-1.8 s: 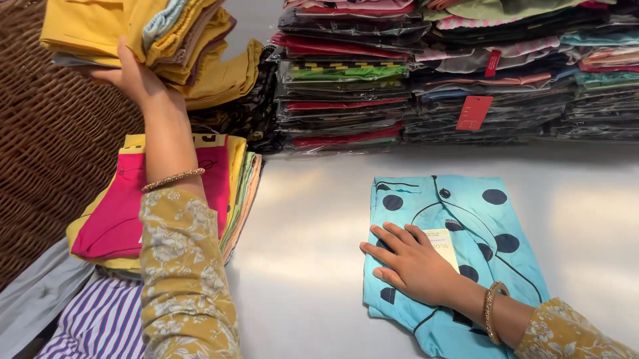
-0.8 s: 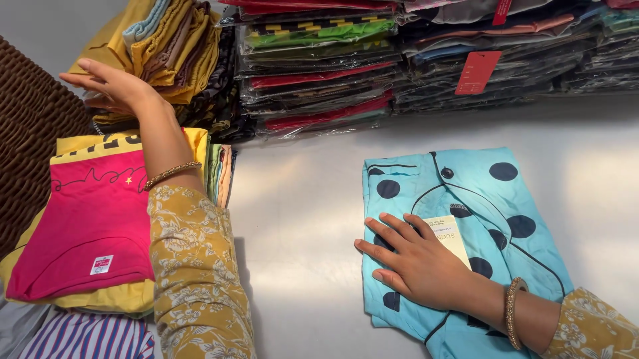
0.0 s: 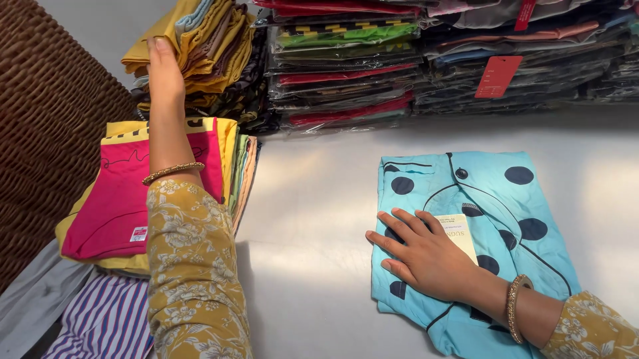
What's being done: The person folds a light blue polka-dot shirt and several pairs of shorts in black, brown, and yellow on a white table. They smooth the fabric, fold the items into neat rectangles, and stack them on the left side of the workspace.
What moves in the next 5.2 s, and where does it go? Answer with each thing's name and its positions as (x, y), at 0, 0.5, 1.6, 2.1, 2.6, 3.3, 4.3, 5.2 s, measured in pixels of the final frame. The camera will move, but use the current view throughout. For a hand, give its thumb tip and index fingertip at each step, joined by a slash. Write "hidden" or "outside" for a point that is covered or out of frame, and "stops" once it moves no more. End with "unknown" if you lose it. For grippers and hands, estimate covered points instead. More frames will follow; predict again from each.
bundle of folded mustard-yellow and brown clothes: (185, 42) (183, 67) stops
folded pink T-shirt: (130, 194) (130, 194) (164, 199) (118, 225) (183, 274) stops
light blue polka-dot shirt: (469, 244) (469, 244) (469, 244) (469, 244) (479, 262) (499, 265) (83, 215) (168, 270)
left hand: (154, 41)/(144, 36) (166, 210)/(154, 195) (112, 243)/(87, 235) (206, 185)/(184, 168) (410, 261)/(389, 221) (430, 285)/(436, 245) (74, 187)/(75, 175) outside
right hand: (386, 264)/(369, 233) (390, 281)/(373, 251) (421, 283)/(403, 257) (412, 284)/(395, 258) (559, 222)/(560, 202) (570, 293)/(579, 240) (180, 219)/(177, 192) (320, 336)/(280, 298)

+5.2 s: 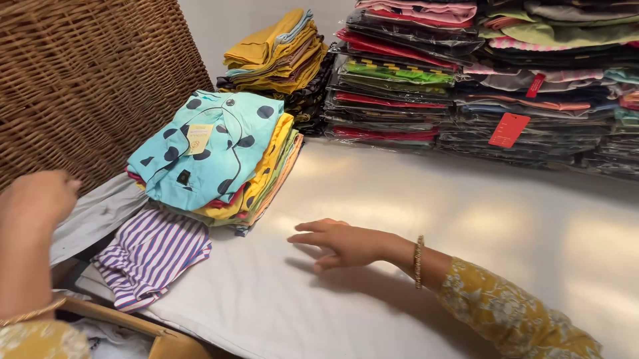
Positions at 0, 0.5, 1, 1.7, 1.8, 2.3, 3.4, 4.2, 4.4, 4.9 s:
black drawstring cargo shorts: hidden hidden (336, 178) (515, 242) (494, 236) (501, 197) (382, 254) (439, 208) (433, 211) (431, 208)
right hand: (317, 271)/(292, 238) (459, 272)/(441, 244) (498, 230)/(481, 193) (527, 234)/(519, 189) (516, 220)/(512, 205) (569, 196)/(577, 159) (445, 258)/(439, 242) (553, 192)/(553, 177) (456, 229)/(453, 202) (558, 209)/(567, 196)

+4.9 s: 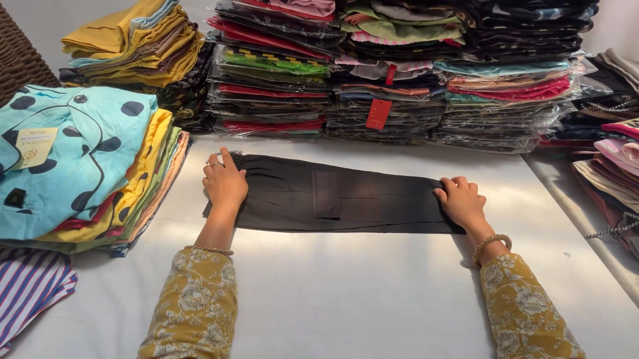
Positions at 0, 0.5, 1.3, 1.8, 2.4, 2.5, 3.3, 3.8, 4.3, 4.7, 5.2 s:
black drawstring cargo shorts: (337, 197) (350, 152) (350, 221) (355, 213) (351, 216) (350, 215) (365, 218) (319, 216) (318, 217) (321, 215) (346, 220)
left hand: (245, 173)/(225, 153) (242, 144)/(239, 131) (249, 200)/(233, 178) (237, 190)/(223, 163) (247, 201)/(249, 185) (247, 203)/(248, 185) (260, 205)/(259, 182) (256, 202)/(257, 183) (255, 203)/(259, 183) (256, 204)/(259, 185) (273, 210)/(277, 186)
right hand: (435, 190)/(441, 179) (475, 170)/(484, 164) (455, 208)/(465, 200) (470, 194)/(477, 178) (472, 217)/(485, 204) (466, 217)/(485, 208) (476, 212)/(480, 204) (349, 184)/(350, 184) (345, 219)/(338, 196) (411, 214)/(424, 207) (419, 191)/(427, 188)

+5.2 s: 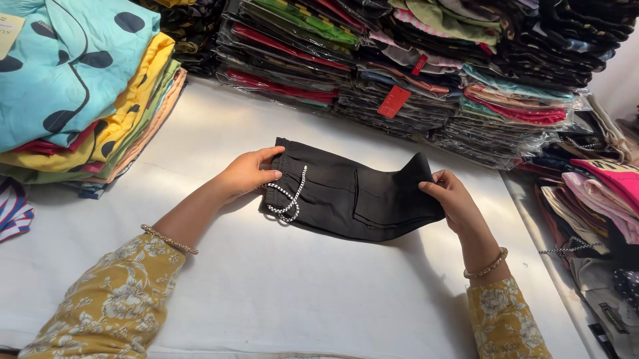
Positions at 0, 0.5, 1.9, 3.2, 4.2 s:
black drawstring cargo shorts: (349, 197) (318, 194) (301, 179) (324, 183) (48, 25)
left hand: (278, 174)/(283, 150) (277, 168)/(284, 149) (282, 177)/(283, 160) (312, 176)/(315, 146) (65, 55)/outside
right hand: (424, 182)/(431, 180) (326, 153)/(324, 154) (317, 193)/(317, 166) (347, 306)/(307, 284) (339, 298)/(307, 280)

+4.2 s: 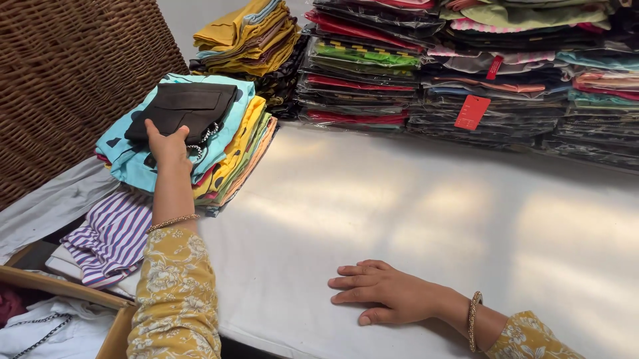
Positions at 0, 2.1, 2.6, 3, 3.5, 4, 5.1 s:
black drawstring cargo shorts: (185, 113) (210, 117) stops
dark brown drawstring cargo shorts: hidden (137, 260) (472, 220) (442, 205) (356, 137) (377, 226) (381, 199)
left hand: (187, 130)/(144, 121) outside (463, 190)/(498, 145) (394, 213)/(398, 206) (282, 89)/(290, 82) (426, 193)/(416, 185) (300, 169)/(307, 159)
right hand: (357, 324)/(335, 302) (362, 293)/(340, 257) (581, 143)/(638, 101) (464, 213)/(459, 174) (633, 185)/(624, 177) (409, 216)/(416, 185) (526, 215)/(524, 192)

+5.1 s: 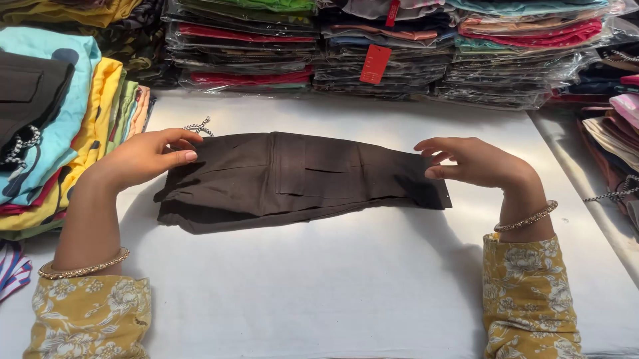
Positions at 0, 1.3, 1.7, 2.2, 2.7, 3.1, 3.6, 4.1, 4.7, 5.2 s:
dark brown drawstring cargo shorts: (300, 179) (340, 169) (325, 173) (325, 173) (331, 175) (340, 115) (353, 163) (347, 167) stops
left hand: (194, 159)/(200, 144) (224, 173)/(226, 143) (279, 169)/(269, 141) (266, 150)/(254, 122) (221, 152)/(207, 141) (180, 121)/(172, 101) (225, 143)/(218, 138) (224, 160)/(204, 144) (297, 157)/(291, 131) (298, 157)/(290, 132)
right hand: (430, 170)/(424, 149) (458, 167)/(467, 142) (412, 160)/(420, 138) (413, 160)/(416, 137) (450, 166)/(458, 154) (498, 142)/(504, 133) (489, 162)/(472, 155) (407, 170)/(402, 159) (429, 161)/(436, 141) (471, 157)/(481, 155)

